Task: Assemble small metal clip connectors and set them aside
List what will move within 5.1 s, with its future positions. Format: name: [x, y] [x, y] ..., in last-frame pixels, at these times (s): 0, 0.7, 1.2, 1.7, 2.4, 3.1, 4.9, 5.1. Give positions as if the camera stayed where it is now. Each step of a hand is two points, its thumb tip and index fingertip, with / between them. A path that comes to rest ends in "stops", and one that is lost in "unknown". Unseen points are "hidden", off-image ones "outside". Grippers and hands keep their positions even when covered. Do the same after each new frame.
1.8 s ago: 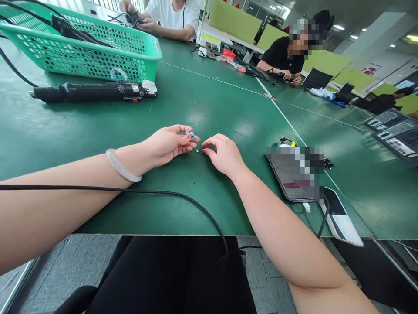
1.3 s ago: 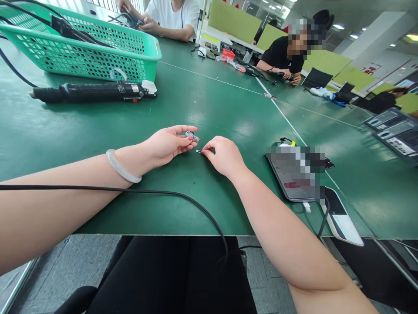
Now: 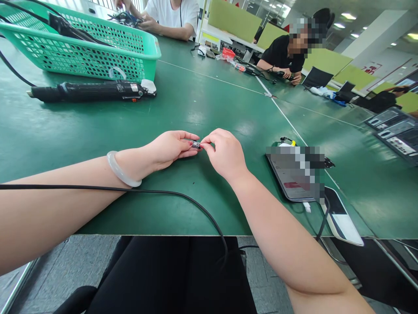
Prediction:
left hand: [194, 145]/[198, 139] [196, 145]/[201, 141] [196, 146]/[202, 142] [196, 145]/[201, 142] [196, 147]/[199, 137] [197, 138]/[201, 138] [100, 119]/[95, 121] [142, 132]/[140, 131]
right hand: [204, 143]/[202, 148] [204, 144]/[201, 149] [204, 144]/[200, 148] [205, 142]/[199, 147] [203, 147]/[200, 144] [195, 145]/[193, 143] [210, 138]/[207, 136] [210, 138]/[207, 136]

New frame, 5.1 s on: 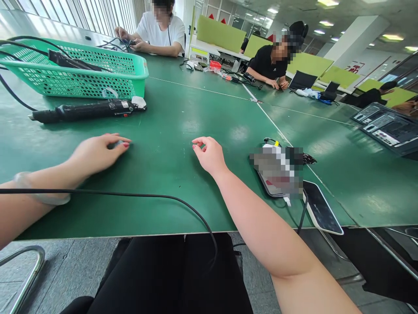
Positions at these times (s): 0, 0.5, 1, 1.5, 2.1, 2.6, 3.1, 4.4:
small grey connector housing: hidden hidden [173, 144] [177, 147] [180, 149] [181, 151] [181, 147] [175, 150]
left hand: [132, 144]/[132, 143] [169, 132]/[175, 136] [174, 141]/[181, 139] [179, 153]/[185, 141] [180, 155]/[189, 143] [180, 158]/[192, 145] [181, 155]/[189, 141] [178, 145]/[182, 144]
right hand: [195, 145]/[192, 144] [191, 153]/[188, 149] [188, 149]/[183, 148] [186, 146]/[185, 146] [183, 147]/[186, 153] [183, 149]/[186, 155] [185, 144]/[188, 150] [191, 152]/[189, 152]

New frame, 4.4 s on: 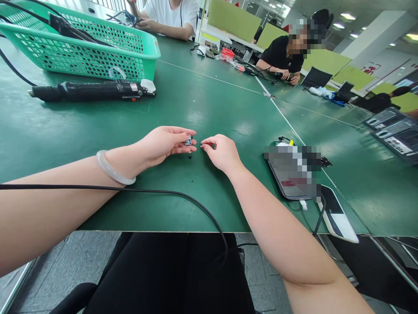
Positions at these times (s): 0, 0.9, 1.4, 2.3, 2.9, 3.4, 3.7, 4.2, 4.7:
small grey connector housing: [188, 140] [185, 138] [188, 139] [192, 144] [192, 142] [193, 142] [193, 143] [192, 141] [171, 123]
left hand: [192, 136]/[195, 135] [185, 139]/[191, 131] [188, 139]/[195, 134] [192, 144]/[197, 147] [195, 142]/[198, 141] [197, 143]/[198, 141] [196, 143]/[198, 143] [193, 143]/[198, 140] [174, 124]/[172, 120]
right hand: [204, 145]/[200, 144] [191, 146]/[190, 151] [207, 137]/[202, 143] [201, 139]/[197, 147] [199, 143]/[196, 146] [200, 143]/[198, 148] [201, 140]/[198, 148] [204, 137]/[195, 143] [176, 152]/[175, 151]

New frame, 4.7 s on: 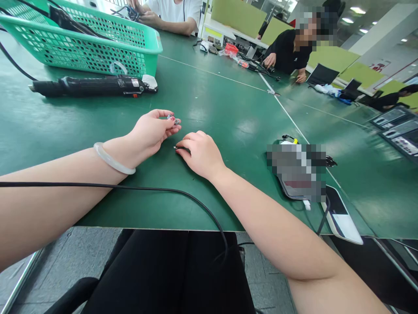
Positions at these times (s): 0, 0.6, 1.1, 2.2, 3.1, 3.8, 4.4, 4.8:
small grey connector housing: [172, 120] [189, 132] [191, 133] [191, 136] stops
tiny black plastic piece: [191, 155] [191, 155] [191, 155] [191, 155] [191, 155] [191, 155] [190, 156] [196, 141]
small copper contact: [175, 147] [193, 131] hidden hidden hidden hidden hidden hidden
left hand: [175, 120]/[174, 116] [191, 133]/[187, 128] [193, 135]/[188, 129] [192, 138]/[187, 131] [196, 145]/[190, 136] [195, 145]/[190, 137] [193, 139]/[186, 132] [194, 141]/[188, 134]
right hand: [177, 149]/[176, 148] [199, 129]/[195, 134] [200, 128]/[196, 136] [207, 144]/[202, 147] [202, 136]/[198, 142] [201, 138]/[197, 143] [195, 154]/[192, 157] [203, 139]/[200, 145]

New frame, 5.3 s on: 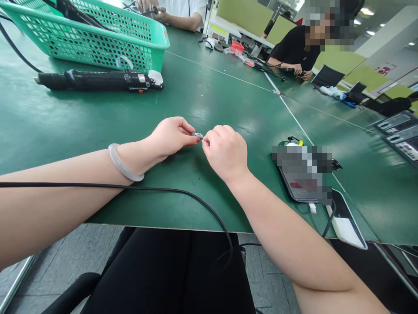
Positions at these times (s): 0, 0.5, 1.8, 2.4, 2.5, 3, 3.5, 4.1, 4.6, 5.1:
small grey connector housing: [198, 136] [197, 136] [200, 139] [200, 140] [200, 140] [199, 139] [199, 138] [202, 138] [208, 131] [196, 136]
left hand: [202, 142]/[194, 135] [203, 142]/[194, 135] [205, 145]/[197, 136] [205, 145]/[197, 136] [205, 146]/[197, 136] [202, 144]/[196, 136] [204, 145]/[196, 135] [203, 145]/[197, 133] [202, 144]/[196, 132] [200, 135]/[204, 134]
right hand: [211, 137]/[209, 146] [208, 137]/[206, 146] [210, 137]/[205, 140] [210, 136]/[205, 140] [208, 137]/[204, 141] [208, 138]/[203, 143] [208, 137]/[202, 141] [206, 141]/[204, 138] [214, 135]/[210, 132] [195, 139]/[195, 137]

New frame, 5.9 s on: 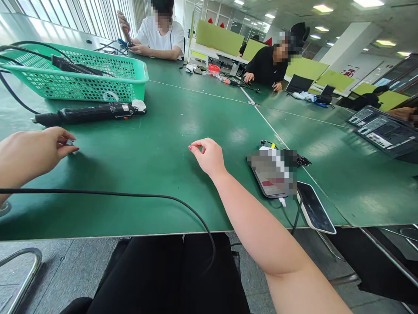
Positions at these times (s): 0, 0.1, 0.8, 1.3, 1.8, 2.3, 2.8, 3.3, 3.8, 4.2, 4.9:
small grey connector housing: hidden hidden hidden [156, 147] [165, 148] [174, 148] [178, 150] [179, 151] [179, 153] [180, 152] [173, 148]
right hand: [190, 145]/[190, 148] [190, 146]/[190, 148] [193, 147]/[190, 150] [190, 150]/[186, 153] [191, 160]/[184, 159] [190, 155]/[183, 155] [181, 149]/[184, 152] [179, 148]/[185, 155] [181, 149]/[186, 158] [178, 149]/[184, 156] [186, 162]/[184, 166]

